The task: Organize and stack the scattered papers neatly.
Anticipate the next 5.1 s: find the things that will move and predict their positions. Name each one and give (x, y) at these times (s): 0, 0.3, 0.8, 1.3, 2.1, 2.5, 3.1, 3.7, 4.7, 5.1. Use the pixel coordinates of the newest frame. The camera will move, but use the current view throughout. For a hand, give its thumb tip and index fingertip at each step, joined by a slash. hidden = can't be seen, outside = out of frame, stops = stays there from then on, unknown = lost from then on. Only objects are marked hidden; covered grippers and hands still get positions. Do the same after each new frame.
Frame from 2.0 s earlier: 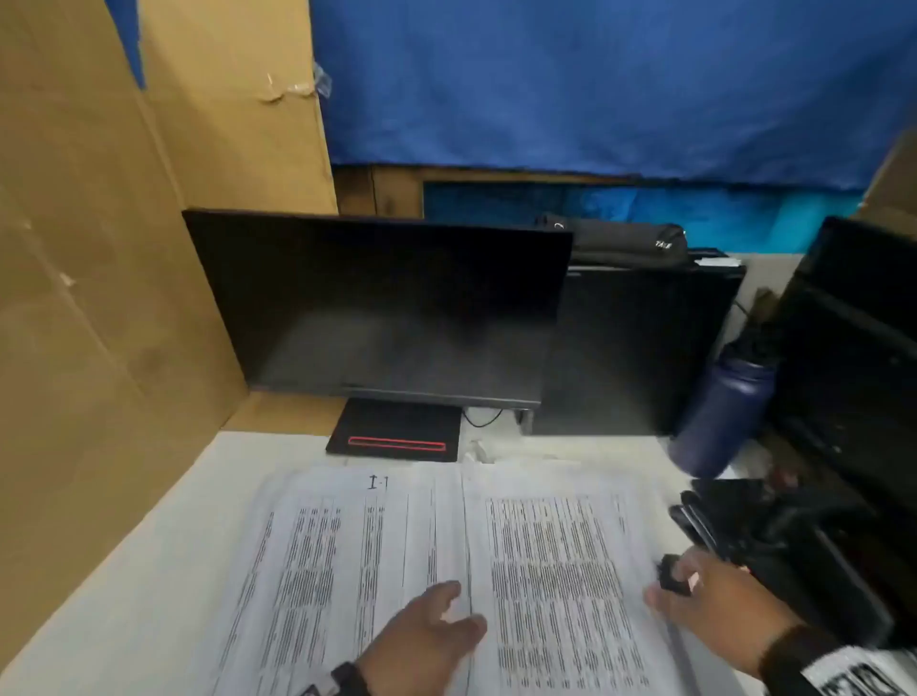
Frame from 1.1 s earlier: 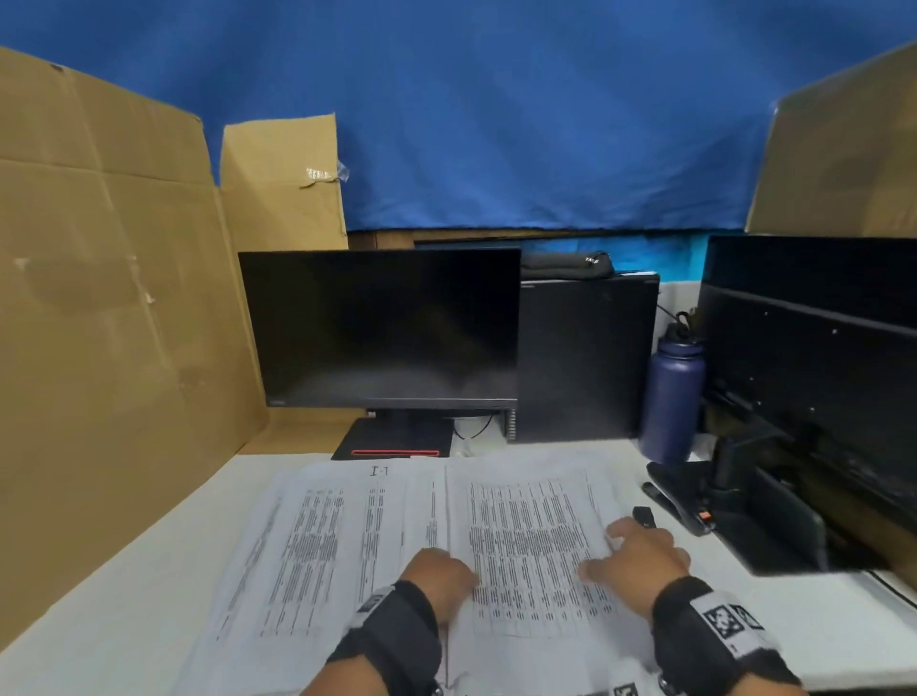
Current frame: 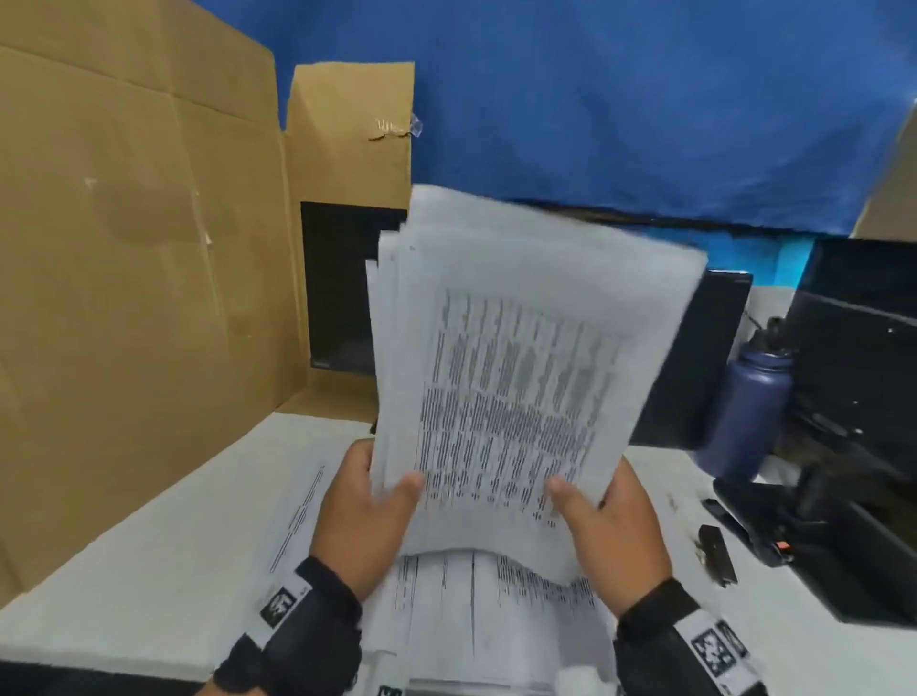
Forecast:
stack of printed papers: (516, 395) (501, 451) (448, 419) (356, 378) (379, 419) (486, 440) (466, 453) (463, 462) (280, 364) (241, 358)
batch of printed sheets: (552, 610) (552, 610) (552, 610) (549, 545) (638, 432) (513, 434) hidden hidden hidden hidden
batch of printed sheets: hidden hidden hidden hidden (500, 617) hidden hidden hidden (504, 551) (472, 489)
left hand: (415, 469)/(406, 446) (410, 493)/(407, 454) (366, 477)/(384, 478) (287, 434)/(299, 426) (295, 464)/(314, 459) (336, 448)/(389, 466) (375, 508)/(383, 475) (387, 535)/(399, 502) (241, 448)/(232, 428) (201, 443)/(195, 426)
right hand: (553, 478)/(558, 445) (570, 481)/(576, 440) (583, 512)/(592, 479) (629, 568)/(641, 547) (676, 471)/(675, 425) (552, 477)/(554, 437) (541, 497)/(546, 432) (537, 483)/(521, 478) (544, 548)/(568, 531) (509, 480)/(519, 471)

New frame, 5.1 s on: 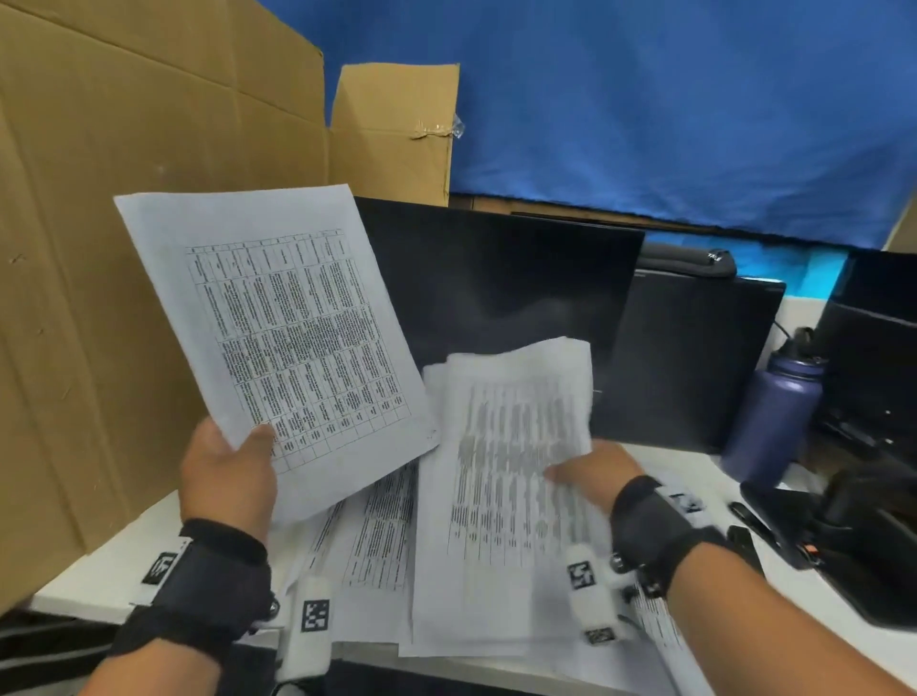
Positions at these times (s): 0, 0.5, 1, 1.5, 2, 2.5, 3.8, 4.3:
stack of printed papers: (289, 344) (299, 347) (386, 424) (532, 391) (522, 446) (563, 447) (643, 493) (557, 418)
batch of printed sheets: (509, 481) (497, 512) (598, 396) (546, 380) hidden hidden hidden hidden
batch of printed sheets: (372, 552) (372, 552) (372, 552) (372, 552) (372, 552) (372, 552) (507, 462) hidden
left hand: (264, 421)/(260, 405) (272, 420)/(268, 403) (359, 479)/(366, 452) (417, 476)/(436, 441) (426, 507)/(444, 480) (469, 523)/(477, 485) (444, 503)/(457, 479) (481, 474)/(483, 442)
right hand: (547, 473)/(555, 465) (537, 493)/(547, 482) (646, 409)/(628, 370) (577, 407)/(628, 370) (609, 429)/(609, 388) (606, 475)/(607, 471) (623, 539)/(617, 528) (633, 473)/(628, 439)

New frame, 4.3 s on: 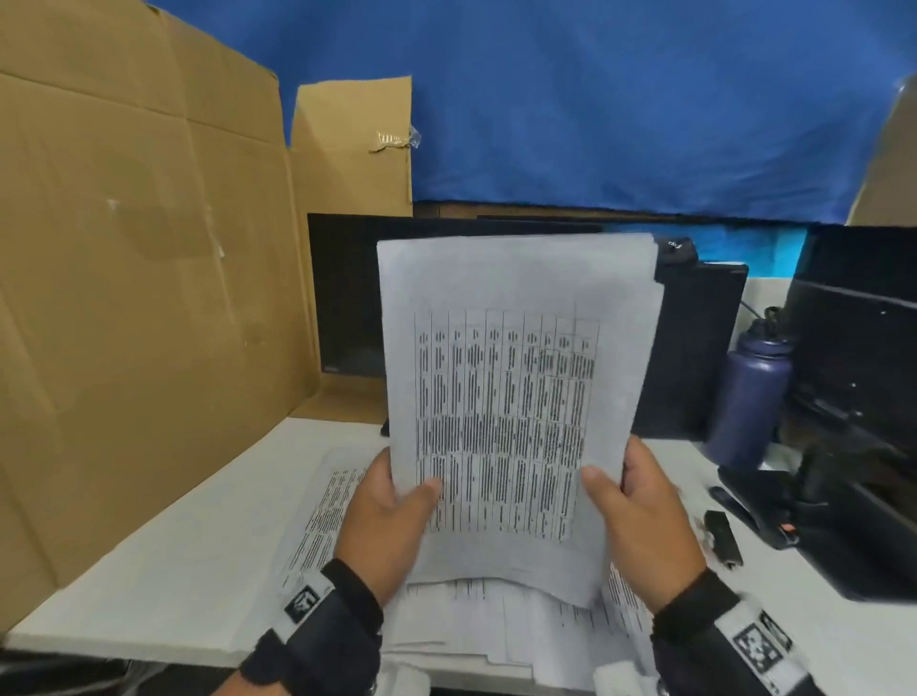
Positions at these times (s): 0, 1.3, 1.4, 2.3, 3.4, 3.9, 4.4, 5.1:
stack of printed papers: (509, 416) (644, 425) (664, 429) (846, 403) (733, 447) (464, 461) (447, 450) (452, 452)
batch of printed sheets: (327, 524) (369, 537) (371, 541) (602, 553) (452, 371) (456, 454) hidden hidden
left hand: (437, 478)/(438, 445) (335, 553)/(291, 512) (329, 571)/(284, 529) (565, 533)/(529, 526) (392, 422)/(389, 416) (402, 494)/(412, 477) (354, 457)/(343, 415) (378, 503)/(386, 476)
right hand: (586, 464)/(579, 432) (646, 493)/(662, 472) (665, 496)/(681, 475) (826, 475)/(848, 492) (734, 505)/(751, 501) (569, 447)/(525, 479) (529, 428)/(563, 348) (528, 453)/(522, 394)

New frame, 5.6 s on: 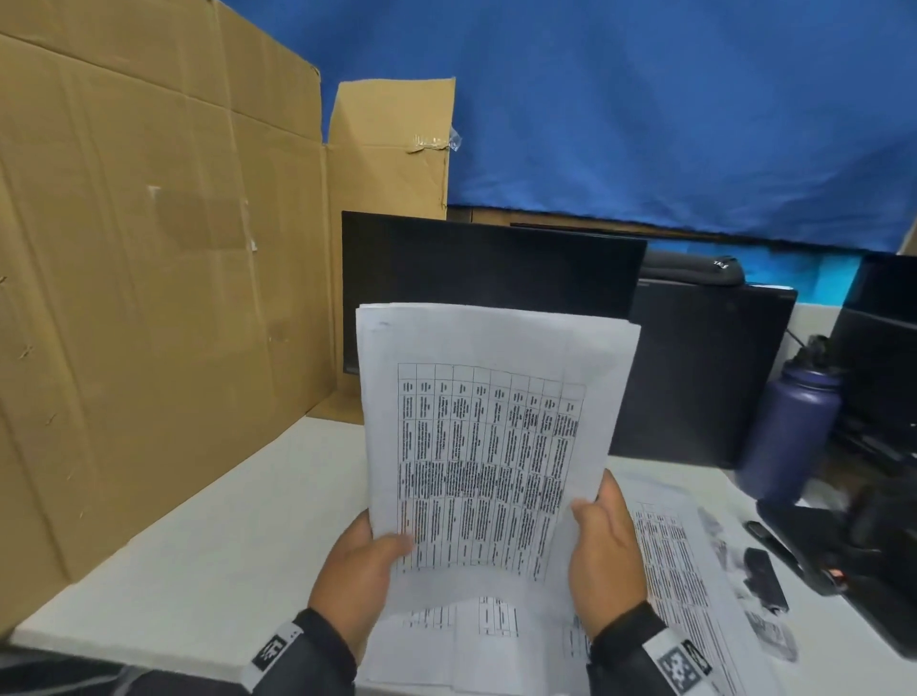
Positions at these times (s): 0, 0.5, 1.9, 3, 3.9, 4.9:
stack of printed papers: (487, 459) (368, 396) (522, 417) (504, 469) (483, 464) (410, 430)
batch of printed sheets: (676, 574) (622, 592) hidden hidden hidden hidden
left hand: (411, 540)/(424, 513) (328, 471)/(334, 461) (405, 456)/(424, 445) (414, 560)/(431, 528) (408, 537)/(421, 530) (374, 524)/(382, 502)
right hand: (577, 498)/(556, 468) (659, 574)/(701, 543) (576, 451)/(626, 417) (602, 410)/(623, 348) (551, 508)/(538, 507) (540, 538)/(516, 531)

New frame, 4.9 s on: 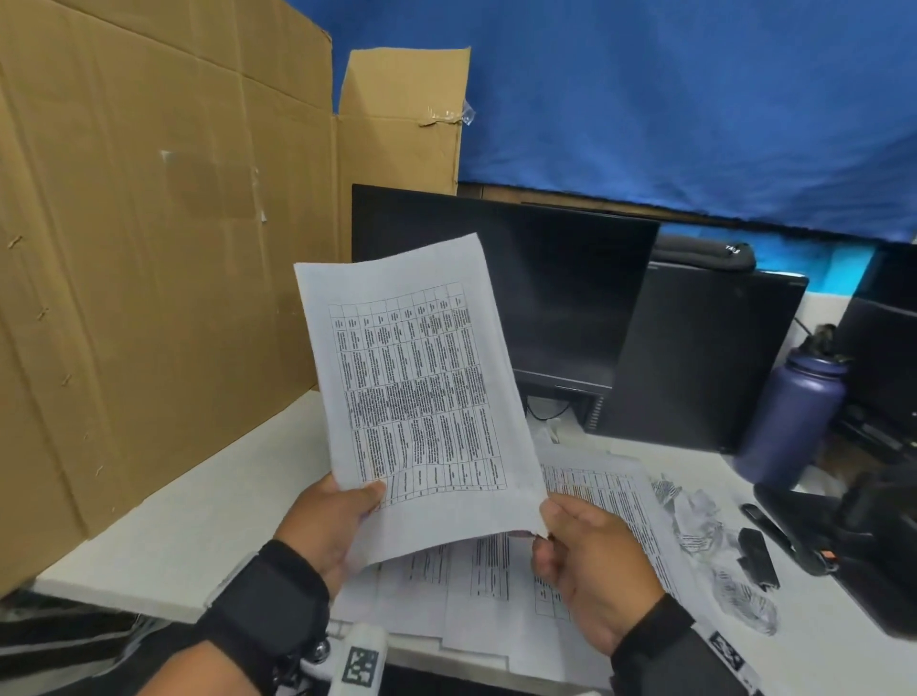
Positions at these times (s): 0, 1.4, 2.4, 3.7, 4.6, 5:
stack of printed papers: (418, 402) (419, 386) (506, 420) (387, 370) (339, 360) (352, 372)
batch of printed sheets: (595, 509) (595, 509) (595, 509) (578, 553) (538, 511) (575, 386)
left hand: (380, 491)/(389, 471) (381, 471)/(386, 450) (436, 491)/(433, 459) (349, 444)/(357, 441) (307, 434)/(308, 423) (312, 439)/(318, 433)
right hand: (543, 508)/(519, 501) (564, 519)/(568, 492) (570, 459)/(590, 406) (607, 520)/(640, 516) (590, 485)/(593, 466) (636, 368)/(638, 342)

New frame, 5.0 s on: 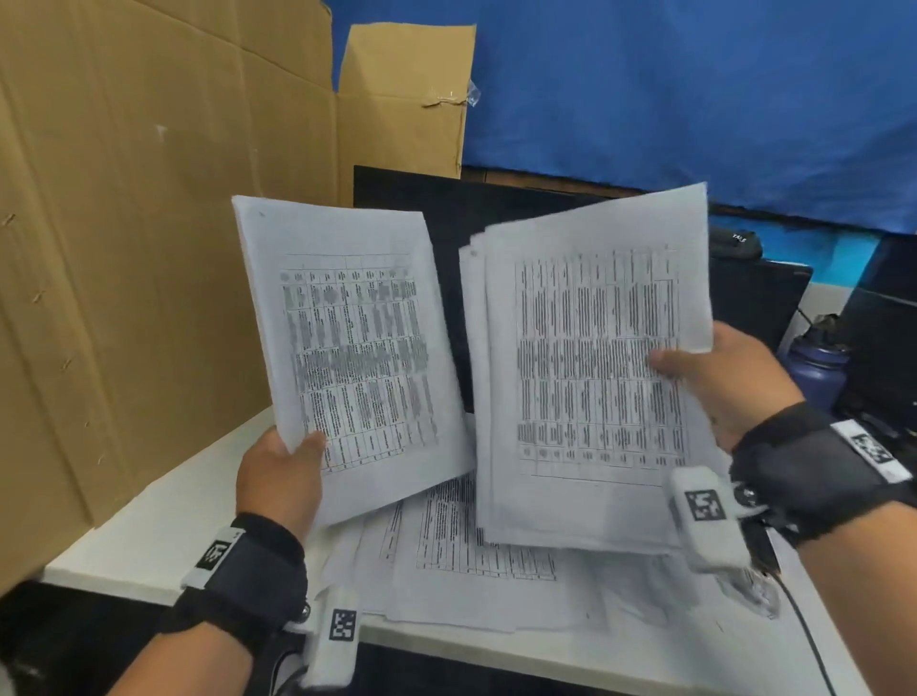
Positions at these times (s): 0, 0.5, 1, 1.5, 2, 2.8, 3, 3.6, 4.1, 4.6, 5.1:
stack of printed papers: (358, 359) (512, 397) (503, 412) (485, 421) (489, 421) (487, 423) (488, 401) (682, 490) (694, 500) (690, 493) (683, 501)
batch of printed sheets: (473, 552) (473, 552) (473, 552) (473, 552) (473, 552) (473, 552) (473, 552) (478, 515) (470, 499) (468, 505) (429, 371)
left hand: (318, 426)/(324, 420) (402, 419)/(426, 420) (407, 456)/(411, 417) (387, 463)/(392, 392) (382, 494)/(409, 471) (395, 517)/(416, 481) (406, 484)/(424, 469) (454, 513)/(408, 485) (394, 494)/(380, 483) (411, 519)/(394, 495) (353, 426)/(371, 405)
right hand: (646, 355)/(649, 330) (587, 372)/(622, 356) (600, 395)/(605, 337) (588, 358)/(595, 293) (577, 427)/(566, 383) (547, 538)/(537, 488) (539, 520)/(528, 479) (741, 578)/(746, 563) (731, 587)/(734, 559) stops

